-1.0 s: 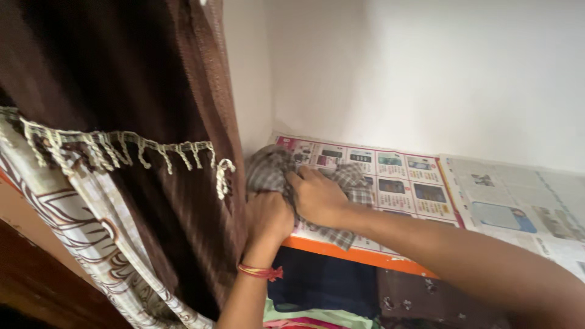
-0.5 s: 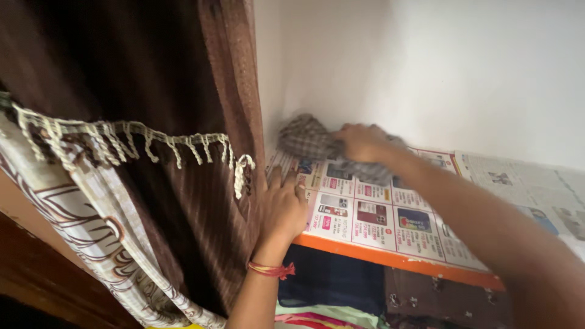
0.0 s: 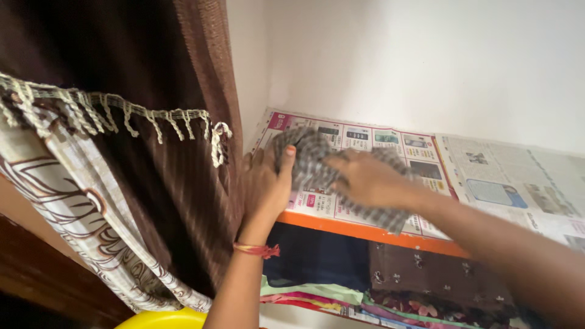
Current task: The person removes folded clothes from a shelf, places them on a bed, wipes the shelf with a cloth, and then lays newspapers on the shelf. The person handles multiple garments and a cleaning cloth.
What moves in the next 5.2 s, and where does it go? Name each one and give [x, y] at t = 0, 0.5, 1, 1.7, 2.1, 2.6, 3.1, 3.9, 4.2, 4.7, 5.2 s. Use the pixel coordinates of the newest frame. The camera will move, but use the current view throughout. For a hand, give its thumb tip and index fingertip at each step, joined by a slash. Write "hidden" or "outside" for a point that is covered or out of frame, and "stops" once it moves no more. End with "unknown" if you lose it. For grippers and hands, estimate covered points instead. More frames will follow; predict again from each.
grey checkered cloth: [329, 169] [429, 160] [462, 185] [463, 185] [467, 180] [512, 205] [509, 208] [501, 185] [481, 198] [549, 207] [553, 211]
left hand: [293, 155]/[273, 145] [303, 177]/[272, 155] [305, 179]/[271, 161] [315, 182]/[288, 158] [457, 244]/[425, 205] [450, 238]/[423, 205] [459, 241]/[423, 205] [474, 264]/[456, 226] [473, 265]/[454, 226] [484, 273]/[455, 228] outside/[581, 260]
right hand: [334, 184]/[322, 161] [461, 159]/[448, 140] [480, 198]/[474, 172] [483, 199]/[479, 172] [491, 191]/[484, 167] [545, 214]/[541, 195] [531, 225]/[527, 198] [520, 205]/[515, 182] [508, 221]/[504, 200] outside [573, 229]/[573, 205]

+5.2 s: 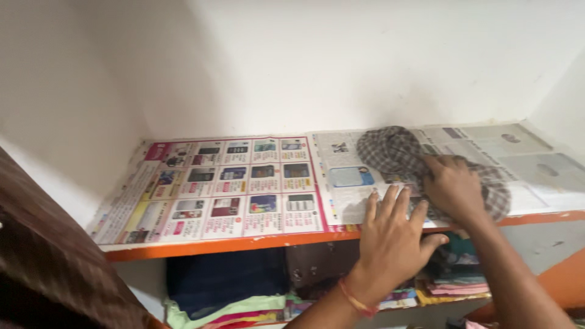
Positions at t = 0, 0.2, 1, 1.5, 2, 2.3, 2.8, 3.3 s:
grey checkered cloth: [411, 164] [413, 163] [447, 182] [549, 166] [506, 197] [506, 204] outside outside
left hand: [444, 240]/[416, 204] [443, 238]/[414, 211] [435, 217]/[407, 198] [446, 246]/[417, 199] [429, 234]/[422, 208] [435, 228]/[418, 212] outside outside
right hand: [426, 176]/[424, 156] [424, 178]/[421, 158] [487, 187]/[476, 169] [577, 181]/[573, 164] [544, 218]/[545, 192] [545, 232]/[553, 209] outside outside

